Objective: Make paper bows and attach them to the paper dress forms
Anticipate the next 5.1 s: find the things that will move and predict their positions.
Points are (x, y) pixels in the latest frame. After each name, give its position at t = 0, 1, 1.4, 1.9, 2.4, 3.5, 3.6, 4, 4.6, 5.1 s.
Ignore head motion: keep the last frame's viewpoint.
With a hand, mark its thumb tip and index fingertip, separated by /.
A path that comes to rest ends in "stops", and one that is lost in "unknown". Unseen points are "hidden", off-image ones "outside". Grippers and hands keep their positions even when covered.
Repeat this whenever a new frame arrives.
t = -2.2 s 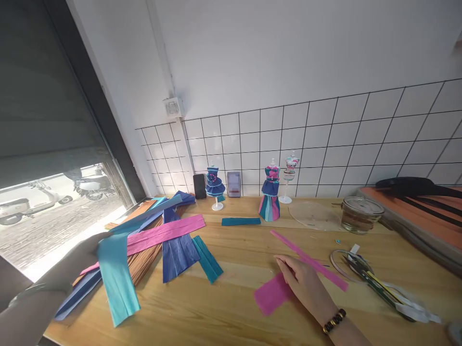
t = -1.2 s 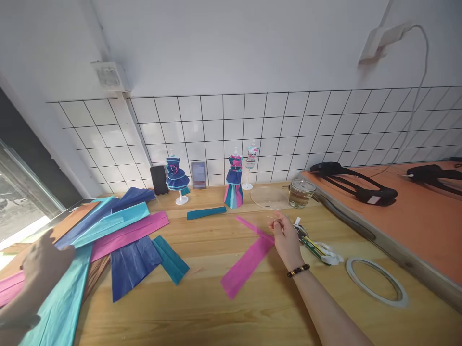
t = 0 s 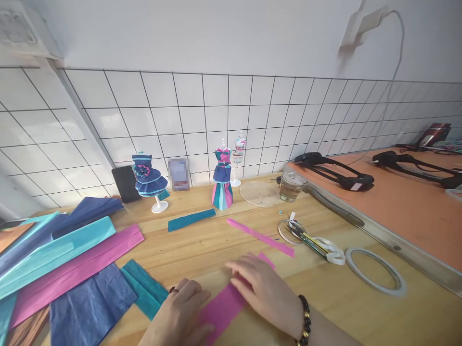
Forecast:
wide short pink paper strip: (231, 301) (212, 308) (210, 296) (209, 273) (226, 250) (213, 271) stops
wide dark teal paper strip: (147, 289) (147, 289) (147, 289) (147, 289) (142, 304) (195, 306) (199, 300) (198, 286) (199, 277) (187, 289)
left hand: (214, 322)/(211, 313) (211, 323)/(210, 303) (193, 292)/(192, 301) (171, 276)/(174, 258) (145, 297)/(167, 282) (191, 303)/(206, 277) (187, 301)/(198, 278) (177, 285)/(179, 259) (174, 273)/(170, 250) (181, 280)/(185, 278)
right hand: (236, 280)/(224, 269) (232, 289)/(232, 299) (237, 283)/(227, 276) (242, 260)/(235, 255) (251, 251)/(247, 242) (226, 291)/(215, 268) (228, 285)/(217, 265) (234, 270)/(226, 252) (234, 265)/(229, 248) (228, 280)/(223, 259)

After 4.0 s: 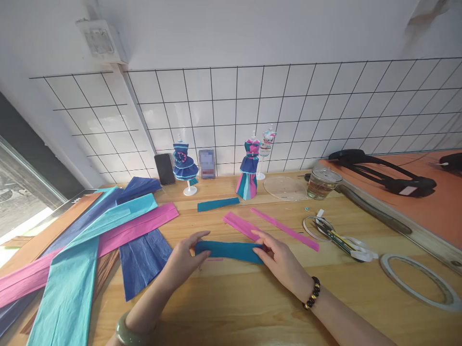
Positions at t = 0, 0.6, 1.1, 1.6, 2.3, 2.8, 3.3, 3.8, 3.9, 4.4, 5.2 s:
wide dark teal paper strip: (229, 251) (230, 244) (222, 249) (223, 251) (218, 257) (206, 250) (208, 251) (212, 256) (212, 256) (212, 257) (224, 275)
left hand: (208, 251)/(209, 232) (207, 240)/(201, 224) (214, 245)/(215, 245) (214, 245)/(218, 246) (218, 252)/(221, 252) (214, 248)/(214, 247) (216, 248)/(216, 250) (219, 252)/(217, 252) (220, 253)/(218, 252) (221, 255)/(219, 254) (189, 227)/(184, 229)
right hand: (257, 248)/(251, 233) (257, 244)/(253, 230) (252, 255)/(247, 238) (247, 256)/(243, 253) (241, 269)/(236, 263) (266, 247)/(259, 237) (269, 243)/(259, 239) (264, 244)/(255, 240) (264, 245)/(255, 241) (263, 245)/(254, 242) (261, 247)/(251, 245)

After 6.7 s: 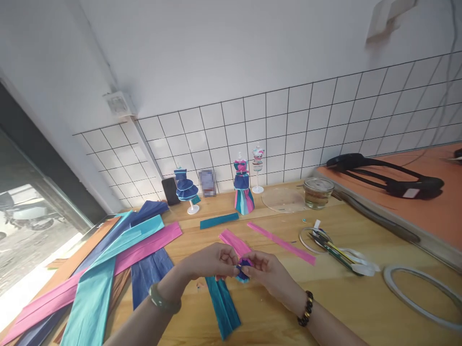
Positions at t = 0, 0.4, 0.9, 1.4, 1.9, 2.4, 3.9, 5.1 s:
small blue and pink paper bow: (243, 269) (243, 262) (244, 253) (246, 254) (270, 233) (271, 231) (221, 250) (225, 242)
dress form with blue tiered dress: (186, 189) (186, 189) (186, 188) (188, 187) (237, 257) (239, 255) (228, 255) (228, 255)
left hand: (238, 274)/(237, 269) (196, 203)/(193, 205) (183, 164)/(181, 163) (179, 160)/(180, 164) (229, 201)/(226, 212) (229, 203)/(230, 212) (227, 209)/(228, 217) (228, 209)/(229, 218)
right hand: (242, 268)/(240, 264) (244, 259)/(242, 254) (245, 254)/(242, 250) (245, 254)/(243, 251) (273, 231)/(272, 229) (276, 229)/(274, 226) (232, 247)/(230, 248) (233, 240)/(237, 243)

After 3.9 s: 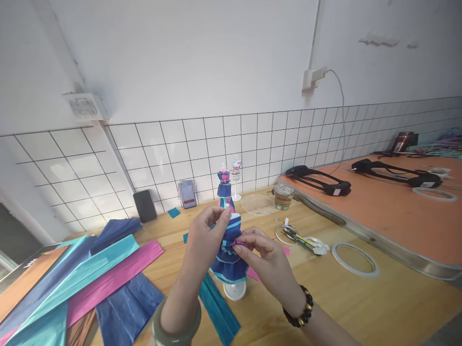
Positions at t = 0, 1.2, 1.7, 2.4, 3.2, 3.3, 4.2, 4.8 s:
left hand: (231, 211)/(231, 219) (232, 211)/(231, 220) (231, 209)/(230, 219) (229, 239)/(233, 209) stops

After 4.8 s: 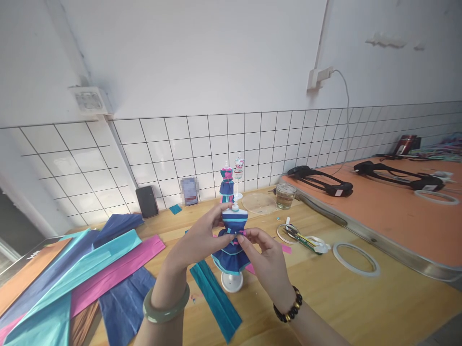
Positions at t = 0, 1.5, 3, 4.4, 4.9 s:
small blue and pink paper bow: (237, 236) (235, 236) (211, 220) (165, 190) (162, 190)
dress form with blue tiered dress: (232, 252) (232, 251) (215, 237) (167, 199) (165, 200)
left hand: (233, 236)/(237, 205) (234, 235)/(236, 205) (206, 201)/(201, 193) (163, 179)/(161, 178) (159, 181)/(156, 176)
right hand: (240, 236)/(240, 238) (239, 235)/(239, 240) (264, 244)/(262, 251) unknown

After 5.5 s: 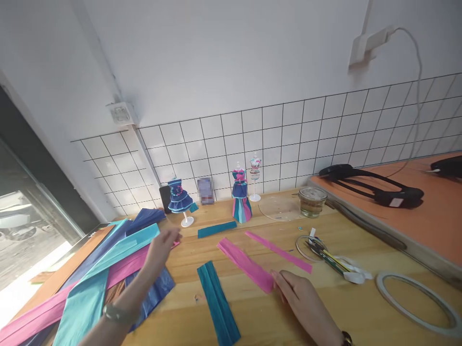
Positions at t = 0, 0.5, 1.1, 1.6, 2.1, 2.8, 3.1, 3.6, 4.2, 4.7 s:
wide dark teal paper strip: (218, 303) (218, 303) (224, 307) (231, 304) (230, 303) (221, 308) (220, 303) (220, 292) (218, 285) (216, 281)
left hand: (181, 229)/(182, 232) (207, 264)/(209, 261) (203, 275)/(210, 260) (208, 271)/(207, 251) (216, 270)/(220, 274) (210, 269)/(212, 278) (206, 265)/(212, 273) (217, 285)/(222, 286) (219, 285)/(224, 292) (220, 283)/(225, 291)
right hand: (276, 273)/(283, 297) (280, 268)/(285, 286) (252, 298)/(244, 293) (227, 294)/(225, 270) (230, 292)/(226, 276) (227, 313)/(208, 308) (223, 321)/(210, 326) (223, 318)/(214, 318) (221, 312)/(225, 328) (224, 297)/(231, 319)

